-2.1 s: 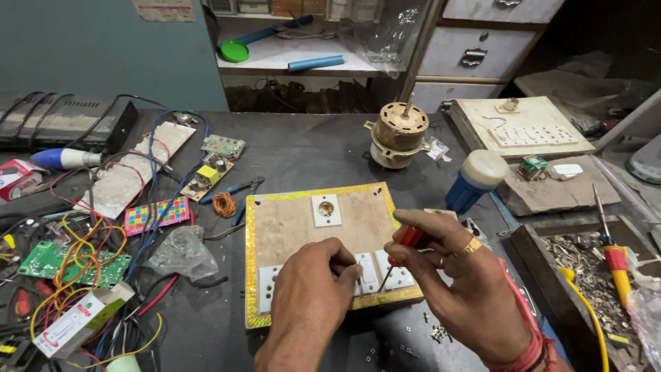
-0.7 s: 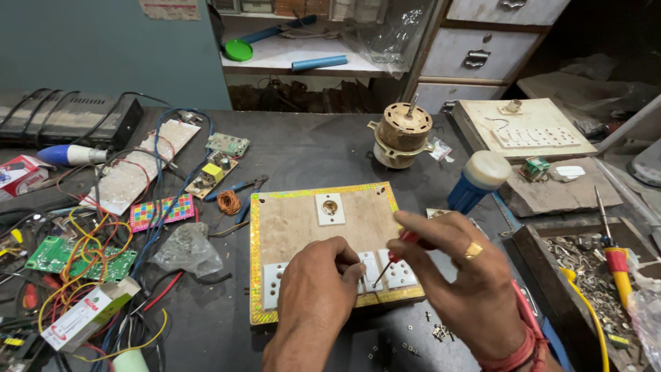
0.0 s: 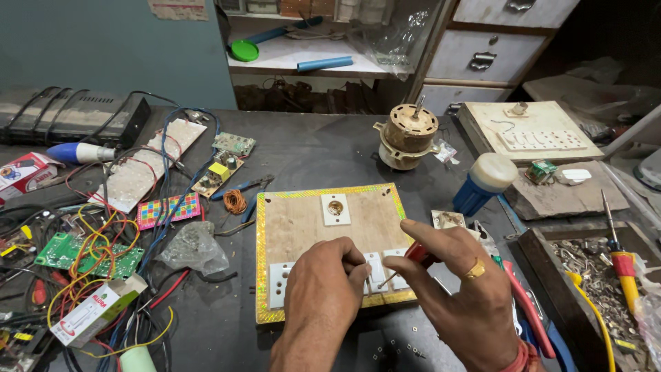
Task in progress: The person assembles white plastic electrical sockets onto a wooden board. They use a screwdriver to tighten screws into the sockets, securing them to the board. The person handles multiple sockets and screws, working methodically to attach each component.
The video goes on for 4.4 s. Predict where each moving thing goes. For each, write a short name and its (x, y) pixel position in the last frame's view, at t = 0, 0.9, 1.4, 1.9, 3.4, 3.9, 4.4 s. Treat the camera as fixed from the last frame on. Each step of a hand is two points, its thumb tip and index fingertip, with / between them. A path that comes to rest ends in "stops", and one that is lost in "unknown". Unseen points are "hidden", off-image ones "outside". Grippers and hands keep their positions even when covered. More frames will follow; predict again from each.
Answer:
red-handled screwdriver: (411, 257) (392, 258) (404, 254) (408, 250) (383, 279) (382, 277) (379, 282)
right hand: (390, 263)/(406, 220) (391, 269)/(381, 234) (403, 254)/(415, 219) (399, 265)/(403, 241) (384, 275)/(403, 262) (388, 271)/(395, 260) (391, 281)/(401, 268)

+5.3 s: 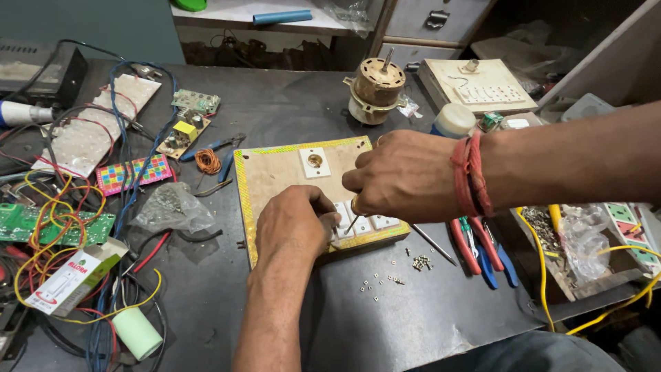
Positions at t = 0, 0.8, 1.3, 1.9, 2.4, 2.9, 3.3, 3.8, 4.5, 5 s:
right hand: (380, 208)/(376, 204) (379, 202)/(378, 200) (381, 201)/(382, 198) (383, 213)/(392, 200) (377, 215)/(378, 205) (363, 216)/(367, 212) (387, 217)/(389, 213) (366, 225)/(369, 221) (383, 211)/(381, 205) (366, 218)/(360, 216)

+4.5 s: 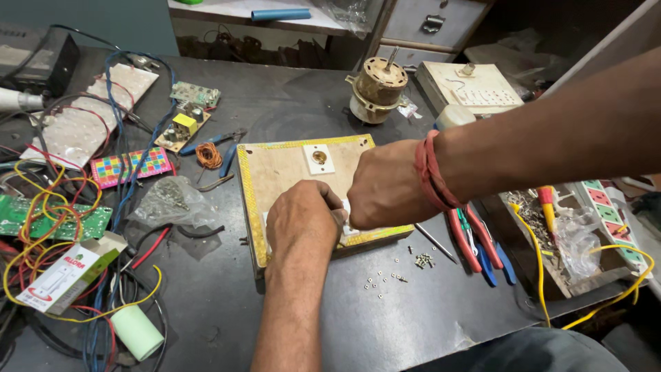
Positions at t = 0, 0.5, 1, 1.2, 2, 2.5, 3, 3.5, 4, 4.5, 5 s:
red-handled screwdriver: hidden hidden hidden (353, 225) (373, 208) (370, 211) (356, 218) (361, 219) (361, 208) (362, 217) (430, 206)
small metal screw: hidden hidden hidden hidden (352, 226) (353, 225) (349, 227) (351, 228) (350, 227) (352, 226) (367, 223)
right hand: (387, 208)/(386, 202) (370, 215)/(364, 213) (359, 225)/(373, 223) (362, 225)/(373, 219) (404, 200)/(389, 199) (398, 201)/(374, 204) (379, 212)/(382, 205) (394, 215)/(396, 205) (358, 203)/(366, 196) (386, 213)/(392, 200) (412, 222)/(429, 215)

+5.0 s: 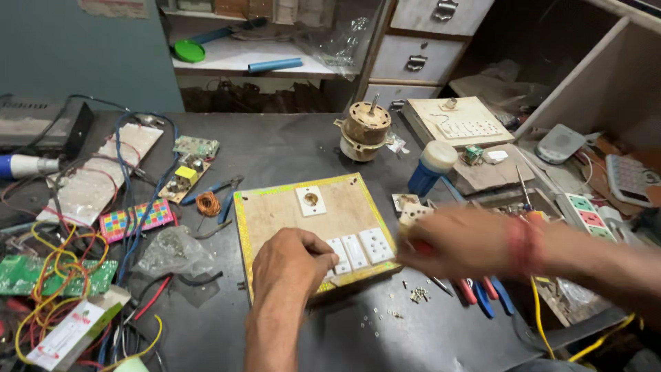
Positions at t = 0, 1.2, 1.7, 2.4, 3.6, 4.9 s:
red-handled screwdriver: (419, 248) hidden (412, 303) (412, 303) (412, 303) (405, 190)
left hand: (333, 260)/(326, 257) (375, 223)/(367, 233) (375, 268)/(357, 222) (379, 265)/(363, 220) (382, 263)/(363, 217) (379, 263)/(366, 223)
right hand: (402, 264)/(421, 255) (386, 243)/(381, 229) (385, 234)/(379, 222) (379, 239)/(369, 221) (413, 290)/(430, 291) (401, 201)/(406, 163)

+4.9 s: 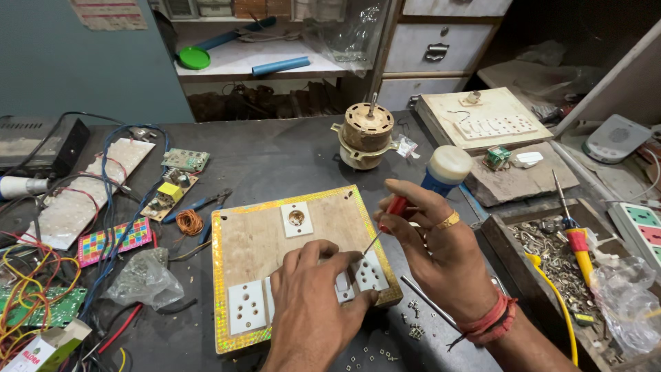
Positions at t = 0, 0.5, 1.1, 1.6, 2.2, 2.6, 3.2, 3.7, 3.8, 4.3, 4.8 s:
red-handled screwdriver: (388, 220) (372, 222) (375, 223) (379, 220) (376, 225) (374, 225) (377, 222) (376, 229) (377, 226) (380, 222) (386, 221)
right hand: (390, 229)/(393, 185) (376, 225)/(369, 182) (375, 222)/(368, 178) (381, 222)/(377, 176) (378, 220)/(372, 174) (379, 224)/(370, 183) (385, 217)/(372, 175) (380, 220)/(373, 178) (383, 218)/(375, 174) (385, 222)/(380, 173) (395, 217)/(391, 174)

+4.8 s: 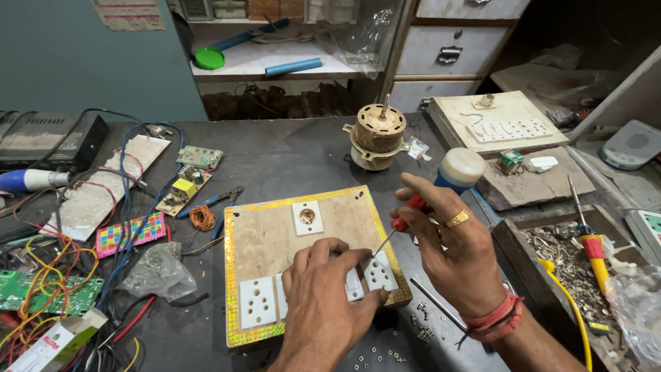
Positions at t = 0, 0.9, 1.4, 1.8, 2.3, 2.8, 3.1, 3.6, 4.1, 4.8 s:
red-handled screwdriver: (401, 222) (403, 221) (402, 221) (399, 221) (395, 225) (392, 229) (392, 231) (396, 227) (454, 217) (451, 308)
right hand: (408, 219)/(406, 176) (420, 231)/(407, 181) (418, 230)/(405, 183) (413, 222)/(401, 177) (396, 227)/(392, 181) (400, 231)/(392, 187) (391, 225)/(390, 186) (396, 221)/(396, 184) (454, 194)/(444, 173) (444, 343)/(444, 340)

